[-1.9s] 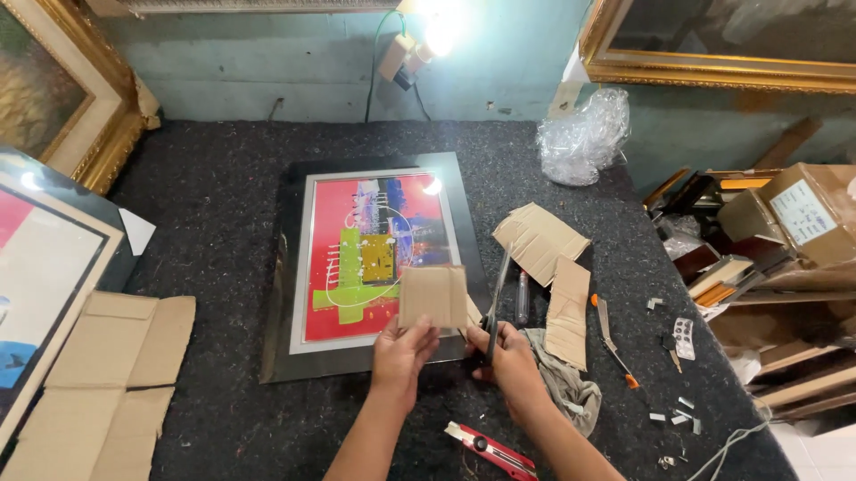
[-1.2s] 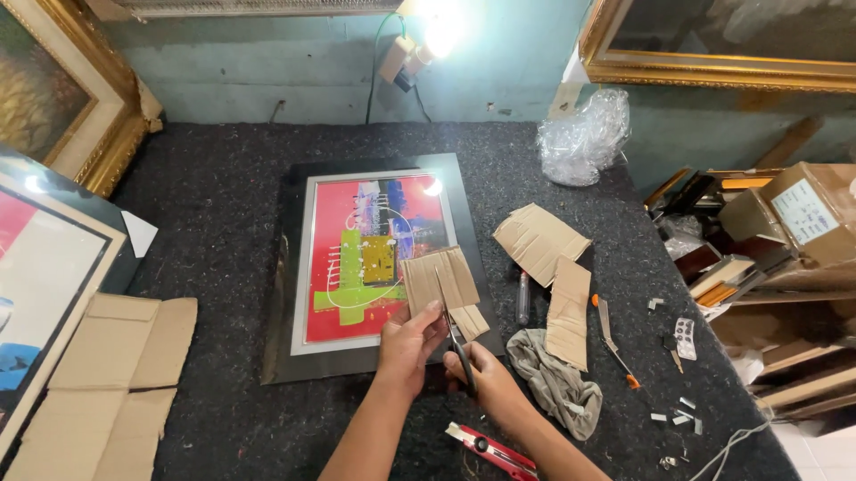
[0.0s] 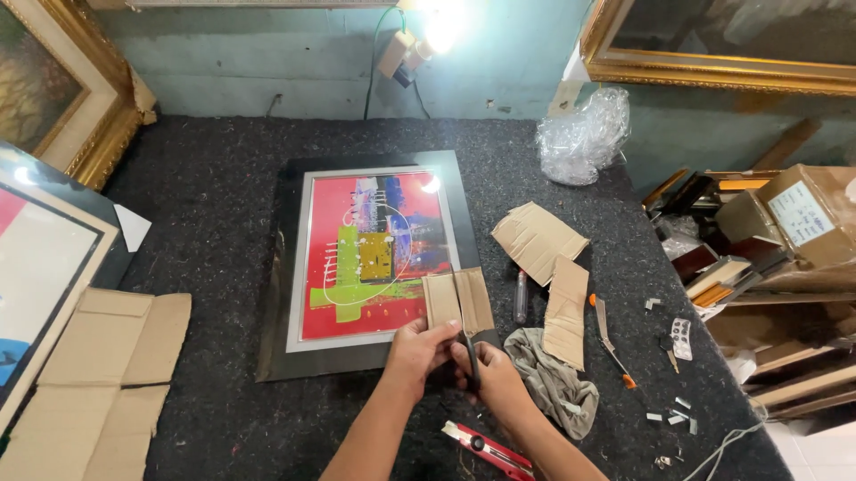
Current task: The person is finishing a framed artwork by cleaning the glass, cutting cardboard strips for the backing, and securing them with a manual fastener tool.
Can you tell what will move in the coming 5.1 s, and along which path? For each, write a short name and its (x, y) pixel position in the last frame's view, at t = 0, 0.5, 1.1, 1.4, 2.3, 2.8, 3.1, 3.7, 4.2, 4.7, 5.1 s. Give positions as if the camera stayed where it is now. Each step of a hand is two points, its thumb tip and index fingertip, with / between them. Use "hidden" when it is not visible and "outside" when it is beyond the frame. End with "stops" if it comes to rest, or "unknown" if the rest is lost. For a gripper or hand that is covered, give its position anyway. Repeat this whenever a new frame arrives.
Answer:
black-framed red abstract painting: (372, 258) (372, 258) (372, 258) (372, 258) (376, 253) (362, 227) (322, 177) (263, 198) (226, 189) (218, 184) (208, 201)
black-handled scissors: (468, 341) (499, 303) (592, 316) (586, 325) (603, 333) stops
small cardboard strip: (441, 302) (420, 309) (494, 290) (533, 303) (495, 313) (495, 313) (495, 313) (495, 313) (494, 321) (482, 266) (467, 121)
small cardboard strip: (473, 299) (460, 314) (509, 298) hidden hidden hidden hidden hidden hidden (530, 313) (530, 313)
small cardboard strip: (468, 317) (468, 317) (501, 281) hidden hidden hidden hidden hidden hidden (498, 315) (498, 315)
left hand: (458, 323)/(455, 319) (432, 316)/(398, 310) (518, 319)/(485, 275) (557, 287)/(513, 263) (294, 255)/(273, 267) (272, 164)/(254, 207) (294, 30)/(235, 66) (290, 87)/(239, 88) (482, 160)/(413, 119) (451, 77)/(444, 69) (457, 98)/(433, 92)
right hand: (454, 343)/(463, 366) (477, 310)/(487, 321) (583, 332)/(595, 321) (581, 352)/(575, 338) (443, 236)/(465, 234) (447, 231)/(460, 238) (473, 196)/(493, 187) (455, 206)/(454, 189) (484, 347)/(471, 300) (499, 251)/(503, 240) (481, 156)/(506, 151)

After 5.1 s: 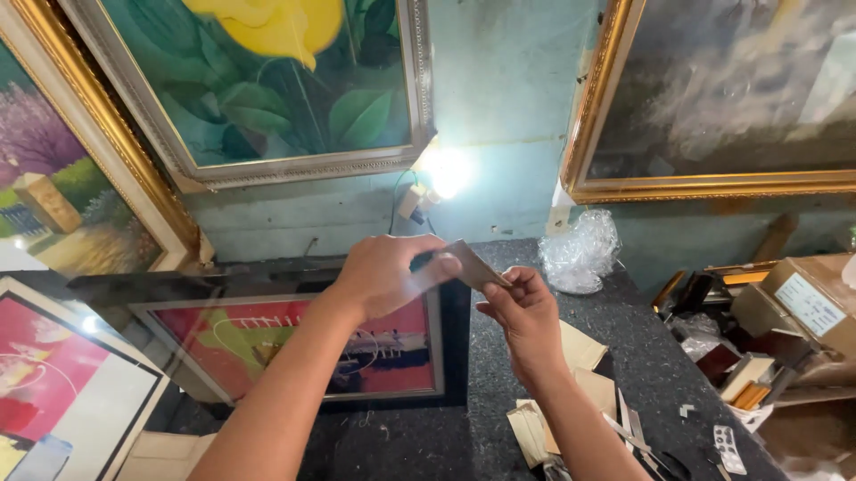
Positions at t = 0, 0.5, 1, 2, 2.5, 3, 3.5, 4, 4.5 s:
black-framed red abstract painting: (288, 345) (291, 345) (295, 335) (307, 321) (339, 313) (363, 316) (358, 321) stops
black-handled scissors: (645, 452) (645, 452) (645, 452) (638, 446) (635, 443) (641, 445) (657, 417) stops
orange and metal stapler: (631, 422) (631, 422) (631, 422) (631, 422) (631, 422) (631, 422) (631, 422) (631, 422) (662, 444)
small cardboard strip: (473, 266) (461, 268) (457, 253) (460, 242) (460, 228) (458, 224) (458, 226) (461, 226) (464, 233)
small cardboard strip: (561, 426) (561, 426) (561, 426) (561, 426) (561, 426) (561, 426) (561, 426) (587, 385) (587, 385)
left hand: (464, 256)/(446, 245) (463, 280)/(434, 248) (468, 274)/(433, 261) (476, 249)/(443, 239) (470, 236)/(431, 227) (466, 234)/(416, 235) (466, 236)/(415, 240) (471, 235)/(423, 240) (472, 244)/(417, 255)
right hand: (488, 286)/(508, 280) (477, 286)/(499, 273) (437, 315)/(477, 266) (531, 298)/(539, 287) (626, 460)/(628, 461) (678, 468)/(674, 468) outside/(579, 458) (585, 460)/(586, 445) (639, 411)/(646, 410)

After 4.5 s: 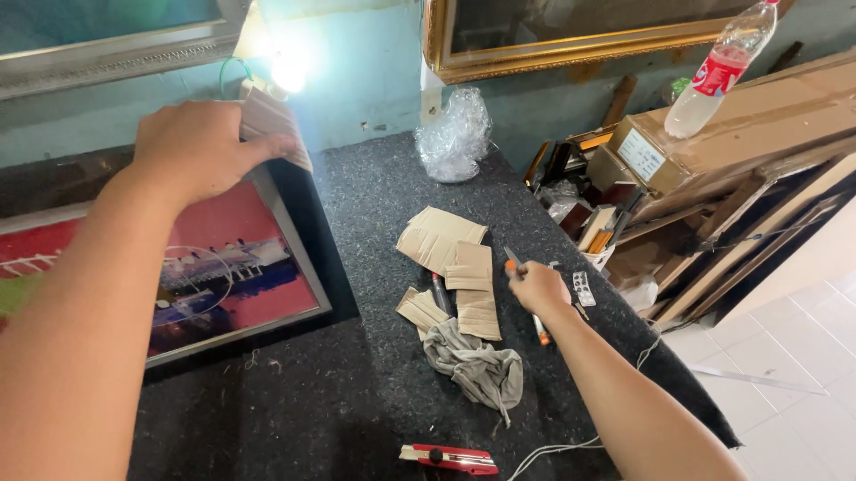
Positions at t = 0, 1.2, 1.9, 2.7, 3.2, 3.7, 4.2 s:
black-framed red abstract painting: (163, 274) outside outside outside outside outside outside
small cardboard strip: (277, 126) (346, 444) outside outside outside outside outside
left hand: (298, 141)/(228, 167) (352, 438)/(328, 428) outside outside outside outside outside
right hand: (512, 281)/(518, 278) (387, 411)/(361, 343) outside/(345, 461) outside/(361, 438) (413, 425)/(415, 440) outside outside

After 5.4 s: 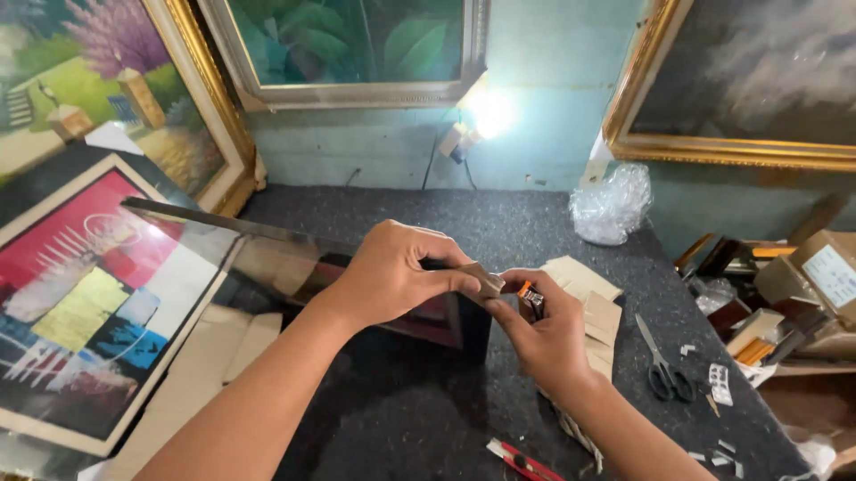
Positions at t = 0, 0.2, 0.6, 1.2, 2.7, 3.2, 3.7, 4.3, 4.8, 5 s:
black-framed red abstract painting: (334, 281) (339, 266) (348, 275) (277, 325) (300, 411) (300, 407) (292, 400) stops
orange and metal stapler: (530, 299) (530, 279) (512, 272) (513, 353) (456, 465) (462, 460) (480, 408) (446, 434) (449, 439) (483, 395)
small cardboard strip: (480, 281) (490, 254) (488, 262) (471, 362) outside (465, 478) (455, 462) (453, 465) (456, 464) (457, 458)
left hand: (483, 287)/(474, 282) (494, 247)/(483, 245) (499, 255)/(484, 229) (459, 371)/(457, 353) outside/(438, 448) outside/(456, 439) outside/(431, 457) (451, 479)/(437, 420) (452, 479)/(441, 420) (447, 480)/(438, 436)
right hand: (486, 304)/(498, 285) (501, 280)/(527, 249) (488, 275)/(492, 247) (466, 388)/(488, 361) outside/(444, 447) outside/(452, 445) (475, 456)/(473, 399) (451, 474)/(433, 424) outside/(436, 426) (489, 411)/(469, 412)

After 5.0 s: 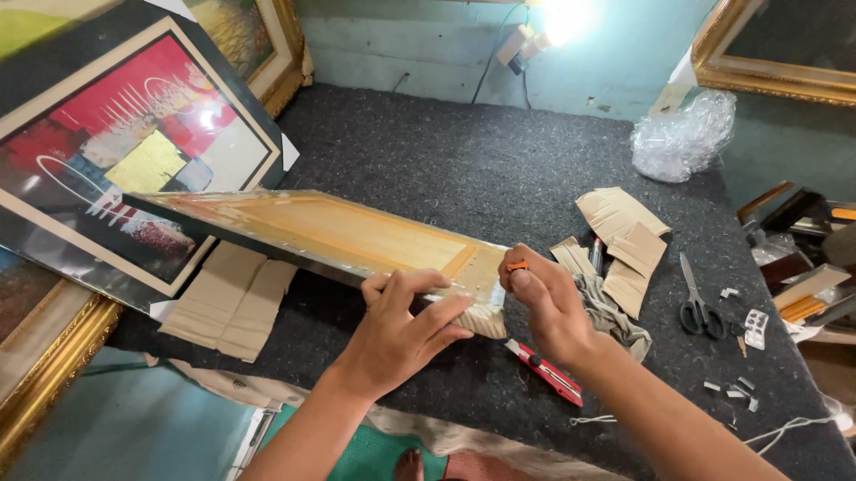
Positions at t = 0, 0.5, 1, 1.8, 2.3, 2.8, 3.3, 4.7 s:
black-framed red abstract painting: (337, 240) (336, 240) (332, 239) (337, 237) (336, 238) (341, 243) (336, 241) (325, 165)
orange and metal stapler: (516, 271) (510, 287) (494, 279) (491, 305) (492, 308) (523, 281) (469, 301) (555, 240)
small cardboard strip: (483, 318) (481, 318) (477, 314) (487, 320) (490, 320) (477, 327) (474, 326) (505, 223)
left hand: (471, 336)/(468, 297) (479, 339)/(470, 304) (480, 332)/(469, 302) (486, 331)/(492, 283) (488, 333)/(491, 284) (478, 344)/(458, 317) (478, 341)/(464, 272) (502, 236)/(496, 203)
right hand: (521, 283)/(498, 289) (506, 305)/(497, 287) (489, 328)/(482, 261) (492, 340)/(488, 298) (494, 335)/(489, 302) (524, 288)/(520, 305) (477, 343)/(455, 286) (494, 242)/(505, 211)

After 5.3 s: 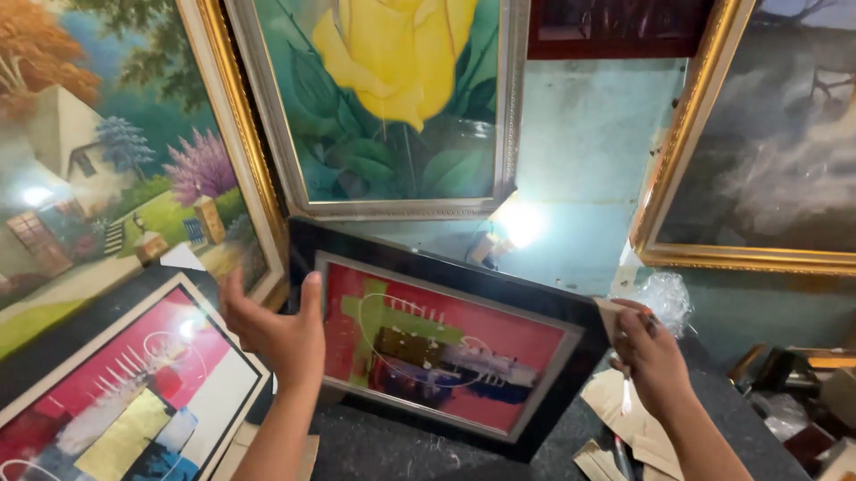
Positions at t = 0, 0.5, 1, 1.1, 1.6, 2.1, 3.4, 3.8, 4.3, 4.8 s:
black-framed red abstract painting: (435, 350) (508, 314) (453, 346) (450, 336) (446, 324) (448, 324) (418, 389) (400, 426) outside outside
orange and metal stapler: (647, 323) (670, 387) (688, 436) (691, 444) (649, 464) (657, 421) (635, 406) (694, 453) outside outside
small cardboard strip: (609, 321) (718, 388) (588, 423) (567, 428) (560, 425) (563, 426) hidden hidden hidden hidden
small cardboard strip: (597, 462) (597, 462) (597, 462) (597, 462) (597, 462) (614, 393) (608, 347) (616, 415) outside outside
left hand: (317, 277)/(249, 269) (519, 185)/(451, 162) (539, 269)/(495, 238) (542, 260)/(493, 235) (532, 231)/(486, 230) (536, 224)/(491, 230) (634, 370)/(564, 336) (637, 436)/(568, 413) outside outside

